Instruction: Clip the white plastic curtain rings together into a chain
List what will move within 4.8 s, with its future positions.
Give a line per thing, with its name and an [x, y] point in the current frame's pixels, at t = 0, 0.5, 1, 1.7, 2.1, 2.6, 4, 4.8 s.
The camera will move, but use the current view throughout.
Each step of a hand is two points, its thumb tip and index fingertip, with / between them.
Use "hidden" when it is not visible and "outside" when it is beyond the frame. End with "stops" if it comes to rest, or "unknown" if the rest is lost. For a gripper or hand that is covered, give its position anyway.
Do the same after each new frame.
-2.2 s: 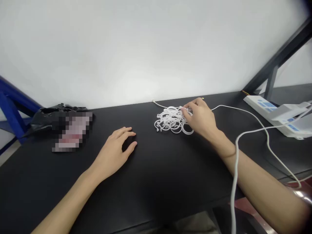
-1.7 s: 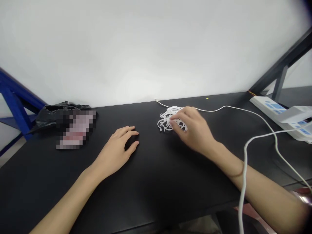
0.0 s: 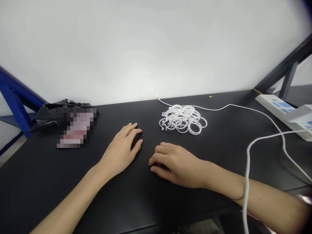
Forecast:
white plastic curtain ring: hidden hidden hidden hidden hidden [153, 130] [150, 153] [151, 146]
right hand: [153, 169]/[152, 167] [153, 169]/[151, 167] [154, 169]/[152, 167] [179, 118]/[175, 115] [177, 117]/[176, 118] [162, 136]/[160, 136] [158, 146]/[153, 143] [160, 143]/[155, 139]

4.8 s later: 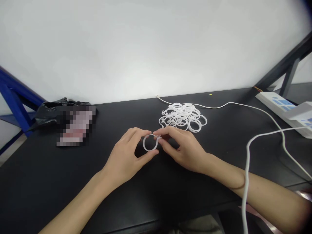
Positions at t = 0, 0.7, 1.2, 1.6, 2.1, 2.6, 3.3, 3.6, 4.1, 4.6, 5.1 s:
white plastic curtain ring: [150, 143] [152, 145] [128, 123] [112, 113] stops
white plastic curtain ring: hidden hidden hidden hidden [173, 130] [155, 136] [155, 134] [156, 135] [123, 117] [114, 116] [114, 117]
left hand: [155, 148]/[151, 135] [156, 151]/[153, 136] [132, 127]/[128, 116] [119, 114]/[111, 100] [165, 137]/[163, 129] [153, 130]/[157, 130] [160, 138]/[159, 126] [161, 139]/[160, 129] [129, 118]/[124, 113] [118, 116]/[116, 110] [120, 115]/[116, 107]
right hand: [160, 140]/[154, 136] [161, 141]/[158, 142] [169, 124]/[168, 114] [165, 124]/[163, 122] [169, 125]/[175, 126] [163, 141]/[155, 134] [164, 133]/[160, 133] [164, 132]/[161, 134] [171, 122]/[169, 116] [167, 130]/[164, 123] [165, 124]/[162, 122]

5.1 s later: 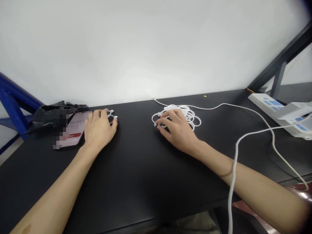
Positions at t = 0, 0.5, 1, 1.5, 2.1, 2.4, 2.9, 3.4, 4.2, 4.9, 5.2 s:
white plastic curtain ring: [157, 119] [153, 139] [149, 135] [148, 136] [146, 133] [118, 126] [109, 126] stops
white plastic curtain ring: [168, 131] [168, 131] [168, 131] [168, 131] [168, 131] [168, 131] [168, 131] [162, 136] [148, 134] [147, 137] [120, 131]
left hand: [116, 117]/[113, 109] [148, 141]/[149, 142] [150, 143]/[149, 144] [151, 143]/[149, 144] [148, 139]/[146, 140] [123, 127]/[121, 131] [112, 125]/[110, 127] [150, 142]/[148, 135] [150, 140]/[150, 143] [149, 141]/[148, 144] [124, 136]/[123, 136]
right hand: [160, 126]/[156, 124] [157, 133]/[152, 134] [160, 132]/[152, 129] [157, 134]/[153, 134] [157, 133]/[153, 126] [168, 121]/[166, 118] [162, 134]/[162, 125] [159, 133]/[160, 133] [157, 134]/[150, 129] [155, 136]/[150, 132] [169, 120]/[170, 111]

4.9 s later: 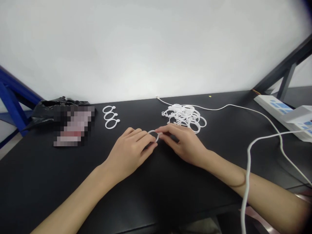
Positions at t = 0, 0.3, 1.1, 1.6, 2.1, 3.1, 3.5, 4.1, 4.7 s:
white plastic curtain ring: [153, 137] [124, 130] [112, 132] stops
white plastic curtain ring: hidden hidden hidden hidden [163, 125] [145, 139] [147, 134] [149, 138] [150, 143]
white plastic curtain ring: hidden hidden hidden hidden [164, 123] [141, 132] stops
white plastic curtain ring: hidden hidden hidden hidden [165, 120] [161, 126] [163, 122] stops
left hand: [154, 142]/[153, 144] [128, 135]/[126, 135] [117, 133]/[114, 135] [126, 133]/[125, 133] [138, 140]/[139, 140] [140, 135]/[140, 138] [143, 136]/[142, 139] [144, 136]/[143, 140] [146, 139]/[145, 149]
right hand: [161, 136]/[156, 132] [174, 120]/[176, 110] [184, 112]/[185, 112] [188, 110]/[184, 110] [170, 120]/[169, 120] [168, 123]/[167, 125] [174, 122]/[171, 120] [161, 144]/[155, 133] [164, 144]/[154, 137]

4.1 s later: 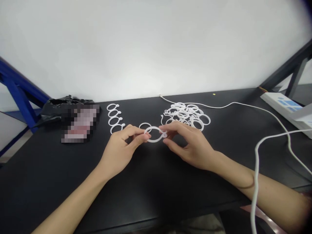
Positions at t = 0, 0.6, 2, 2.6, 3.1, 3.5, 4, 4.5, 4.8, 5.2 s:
white plastic curtain ring: [154, 135] [155, 139] [122, 141] hidden hidden hidden hidden [120, 140] stops
white plastic curtain ring: [145, 128] [145, 128] [154, 136] [151, 138] [147, 145] [147, 148] [149, 147] [160, 141] [164, 144] [127, 105]
left hand: [149, 133]/[148, 137] [151, 136]/[150, 146] [130, 141]/[126, 132] [141, 147]/[139, 131] [148, 149]/[147, 137] [149, 152]/[148, 138] [153, 147]/[148, 140] [151, 142]/[150, 141] [153, 146]/[156, 146] [123, 105]/[120, 107]
right hand: [165, 140]/[160, 130] [168, 140]/[159, 134] [156, 142]/[147, 135] [157, 142]/[152, 137] [156, 145]/[148, 140] [155, 144]/[150, 145] [155, 140]/[152, 135] [157, 138]/[154, 138] [157, 137]/[157, 132] [161, 132]/[159, 128]

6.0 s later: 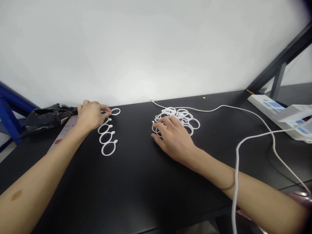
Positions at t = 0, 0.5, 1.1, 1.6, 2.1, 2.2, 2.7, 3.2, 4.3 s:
white plastic curtain ring: hidden hidden [148, 128] [148, 137] [148, 131] [148, 131] [147, 140] [146, 133] [105, 121]
white plastic curtain ring: hidden hidden [149, 130] [148, 149] [159, 157] stops
left hand: [113, 111]/[110, 113] [108, 108]/[107, 111] [141, 133]/[145, 123] [145, 137]/[150, 138] [138, 140]/[144, 131] [140, 135]/[143, 128] [145, 137]/[144, 137] [138, 135]/[141, 136] [114, 119]/[117, 116]
right hand: [153, 133]/[154, 128] [158, 133]/[160, 132] [151, 132]/[151, 133] [151, 131]/[151, 134] [153, 127]/[154, 130] [152, 127]/[154, 129] [148, 135]/[149, 137] [153, 126]/[148, 128] [139, 123]/[135, 124]

